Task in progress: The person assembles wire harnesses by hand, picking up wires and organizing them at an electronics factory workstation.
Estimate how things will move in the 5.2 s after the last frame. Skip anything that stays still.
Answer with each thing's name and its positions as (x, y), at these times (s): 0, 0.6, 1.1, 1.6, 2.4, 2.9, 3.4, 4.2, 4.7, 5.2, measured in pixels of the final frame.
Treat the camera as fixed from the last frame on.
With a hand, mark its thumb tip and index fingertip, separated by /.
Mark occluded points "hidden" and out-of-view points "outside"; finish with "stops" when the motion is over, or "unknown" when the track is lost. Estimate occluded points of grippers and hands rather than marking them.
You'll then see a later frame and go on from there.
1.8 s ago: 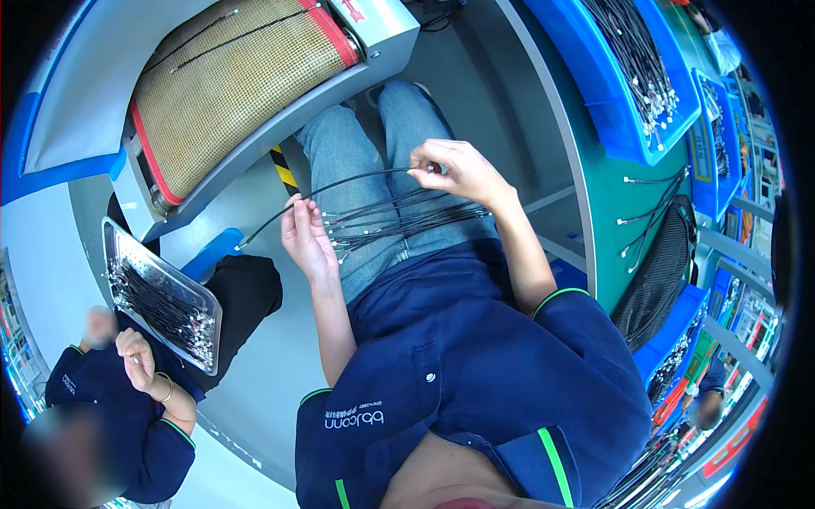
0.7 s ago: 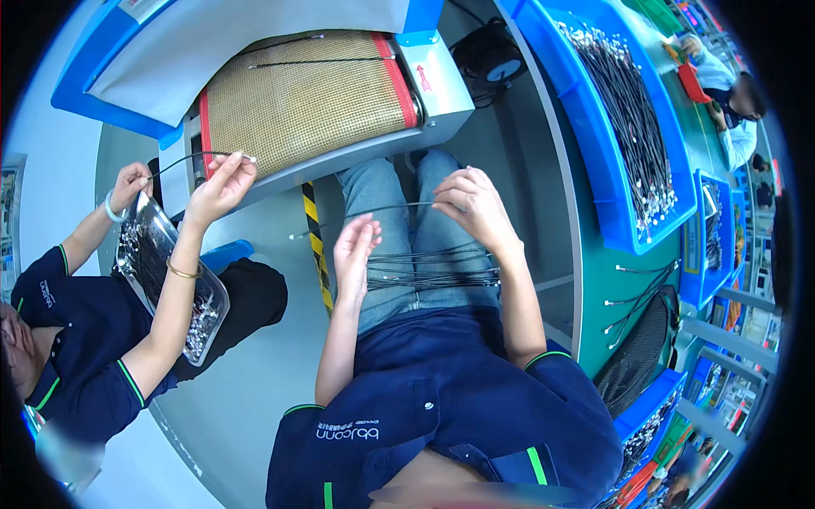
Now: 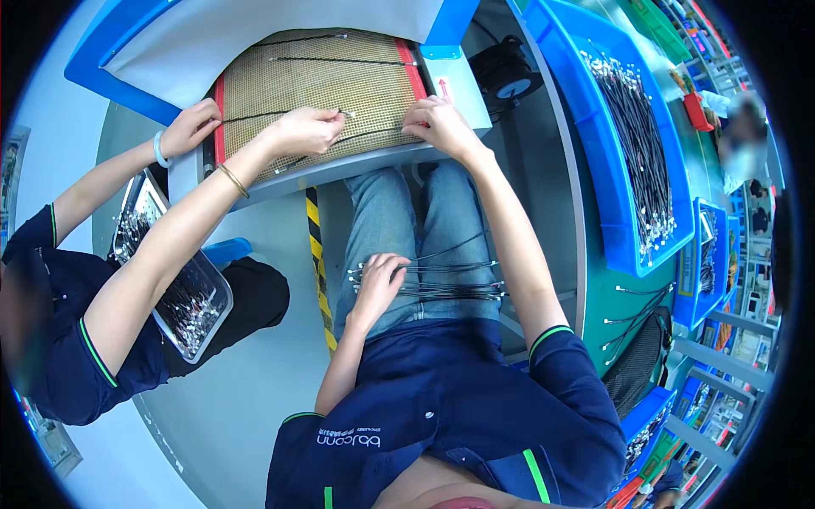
black cable with metal connectors: (346, 139) (367, 119) stops
black cable with metal connectors: hidden hidden hidden hidden (464, 282) (505, 271) (521, 266) (516, 267) (509, 274) (506, 274)
left hand: (403, 269)/(406, 261) (464, 301)/(473, 292) (593, 374)/(586, 368) (636, 441)/(625, 429) (582, 412)/(579, 420) (467, 278)/(465, 270) (483, 281)/(481, 280) (479, 282)/(478, 277) stops
right hand: (407, 128)/(409, 124) (446, 150)/(452, 167) (439, 180)/(444, 193) (457, 192)/(461, 203) (468, 285)/(465, 278) (507, 272)/(503, 265) (506, 277)/(503, 272) (492, 283)/(489, 277) (488, 283)/(485, 278) (486, 279)/(485, 273)

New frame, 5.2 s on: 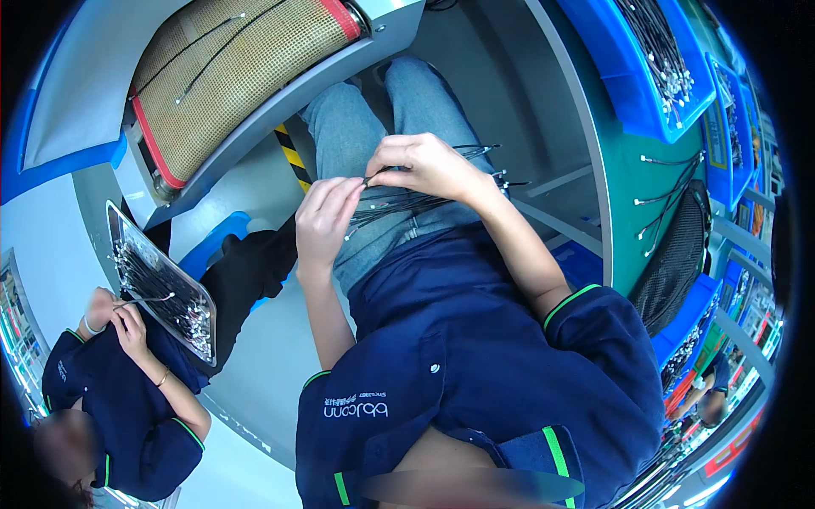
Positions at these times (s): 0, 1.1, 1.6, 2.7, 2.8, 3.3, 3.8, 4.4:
black cable with metal connectors: (423, 158) (385, 134) (339, 149) (330, 155) (329, 156) (335, 167) (331, 165) (339, 149)
left hand: (358, 190)/(356, 180) (332, 174)/(314, 156) (295, 175)/(294, 163) (285, 185)/(285, 171) unknown
right hand: (376, 182)/(372, 170) (400, 135)/(399, 126) (408, 131)/(412, 124) (409, 129)/(406, 120) (410, 129)/(406, 120) (424, 141)/(425, 132) (419, 141)/(421, 132) (475, 125)/(481, 117)

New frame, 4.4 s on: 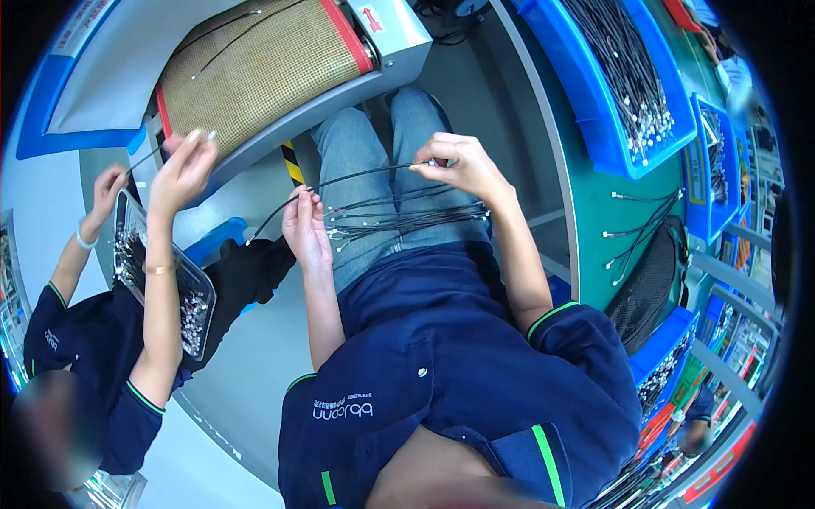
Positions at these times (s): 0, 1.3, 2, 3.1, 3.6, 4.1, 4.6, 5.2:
black cable with metal connectors: (346, 176) (230, 71) (248, 41) stops
black cable with metal connectors: hidden hidden hidden (368, 91) (389, 42) (400, 64) (411, 75) (410, 74)
bundle of black cables: (405, 219) (405, 219) (346, 199) (405, 205) stops
left hand: (299, 195)/(301, 184) (110, 64)/(116, 60) (158, 210)/(149, 176) (305, 124)/(309, 119) (312, 88)/(314, 88) (334, 94)/(333, 95) (348, 105)/(345, 105) (340, 101)/(336, 91)
right hand: (416, 168)/(420, 164) (247, 104)/(255, 105) (195, 176)/(199, 160) (354, 99)/(350, 91) (331, 79)/(323, 74) (351, 90)/(339, 81) (362, 100)/(354, 92) (356, 94)/(354, 88)

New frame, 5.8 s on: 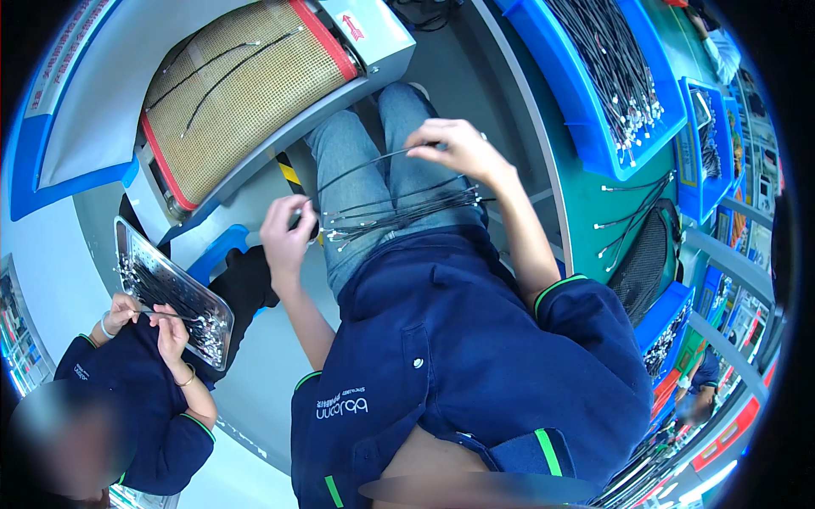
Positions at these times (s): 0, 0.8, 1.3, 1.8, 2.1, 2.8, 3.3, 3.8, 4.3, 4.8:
black cable with metal connectors: (378, 158) (376, 152) (383, 154) (383, 152) (378, 150) (285, 111) (252, 79) (258, 65) stops
bundle of black cables: (401, 215) (401, 215) (401, 215) (401, 215) (401, 215) (401, 215) (401, 215) (410, 213) (433, 193) (416, 187)
left hand: (307, 204)/(303, 200) (292, 215)/(287, 212) (294, 215)/(289, 213) unknown
right hand: (411, 155)/(411, 147) (454, 137)/(451, 128) (461, 139)/(459, 131) (459, 139)/(458, 130) (454, 136)/(455, 128) (378, 83)/(380, 75) (351, 55)/(348, 43) (447, 206)/(432, 192) (484, 190)/(476, 177) (441, 181)/(435, 175)

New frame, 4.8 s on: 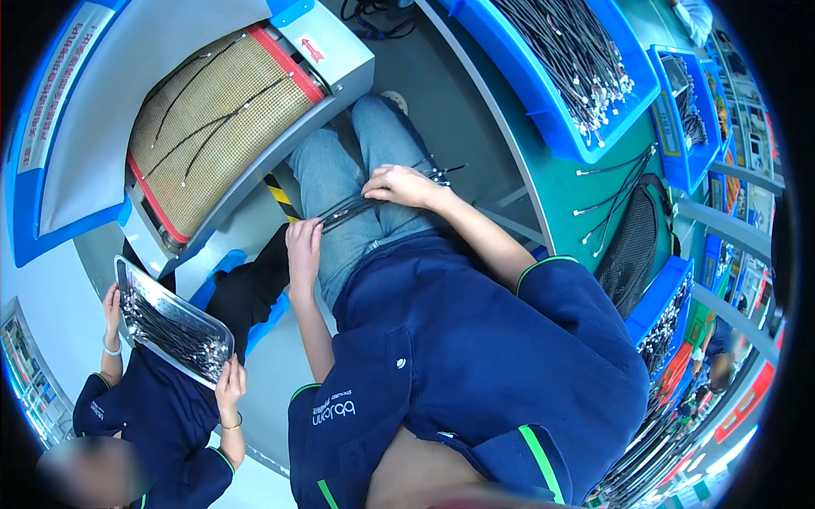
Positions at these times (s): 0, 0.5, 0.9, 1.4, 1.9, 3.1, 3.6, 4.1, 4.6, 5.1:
black cable with metal connectors: hidden (359, 191) (346, 193) (346, 189) (325, 188) (336, 202) (342, 198) (349, 202) (346, 200) (342, 200)
bundle of black cables: (369, 201) (347, 212) stops
left hand: (318, 226)/(317, 218) (304, 228)/(305, 221) (287, 232)/(286, 228) (269, 243)/(269, 239) (271, 251)/(273, 244) (287, 246)/(297, 247) (292, 240)/(296, 234) (297, 234)/(292, 222) (294, 232)/(289, 226) (292, 231)/(287, 227)
right hand: (371, 197)/(368, 192) (359, 198)/(356, 190) (341, 202)/(335, 194) (365, 176)/(360, 169) (342, 180)/(337, 172) (300, 239)/(291, 235) (298, 236)/(294, 231) (301, 230)/(299, 222) (303, 228)/(300, 219) (304, 224)/(304, 217)

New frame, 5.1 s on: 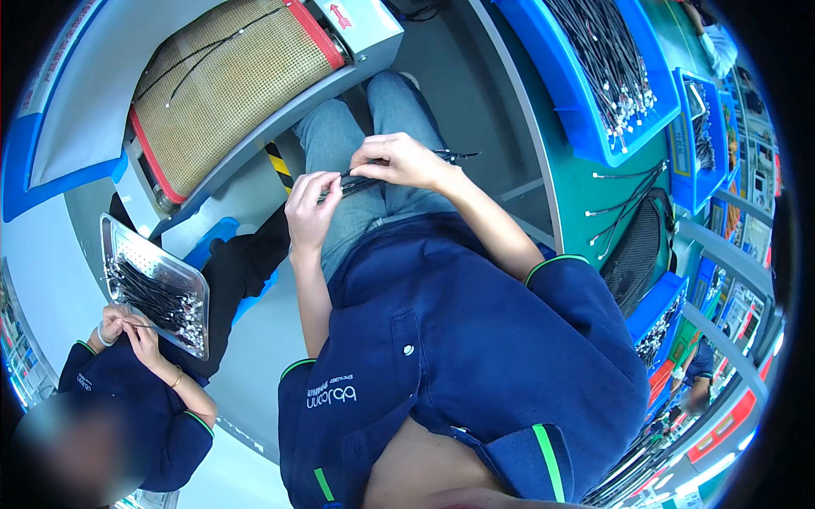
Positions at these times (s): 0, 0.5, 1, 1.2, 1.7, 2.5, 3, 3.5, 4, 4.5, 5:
black cable with metal connectors: (395, 157) (357, 140) (346, 139) (342, 138) (332, 151) (319, 157) (214, 84) (226, 74) stops
black cable with metal connectors: hidden hidden hidden hidden hidden hidden hidden hidden (356, 154) (368, 142) (398, 124)
left hand: (338, 180)/(334, 174) (281, 198)/(276, 195) (270, 207)/(265, 204) (268, 209)/(262, 205) (257, 215)/(253, 212) (242, 211)/(237, 208) (162, 152)/(159, 150) (240, 181)/(238, 169) (296, 189)/(294, 177) (297, 193)/(302, 181) (322, 178)/(326, 172)
right hand: (357, 173)/(356, 165) (420, 129)/(421, 123) (425, 118)/(419, 111) (422, 121)/(416, 114) (409, 129)/(409, 119) (396, 136)/(396, 129) (294, 46)/(295, 36) (360, 149)/(357, 139) (370, 155)/(365, 148) (385, 140)/(378, 135) (351, 165)/(344, 160)

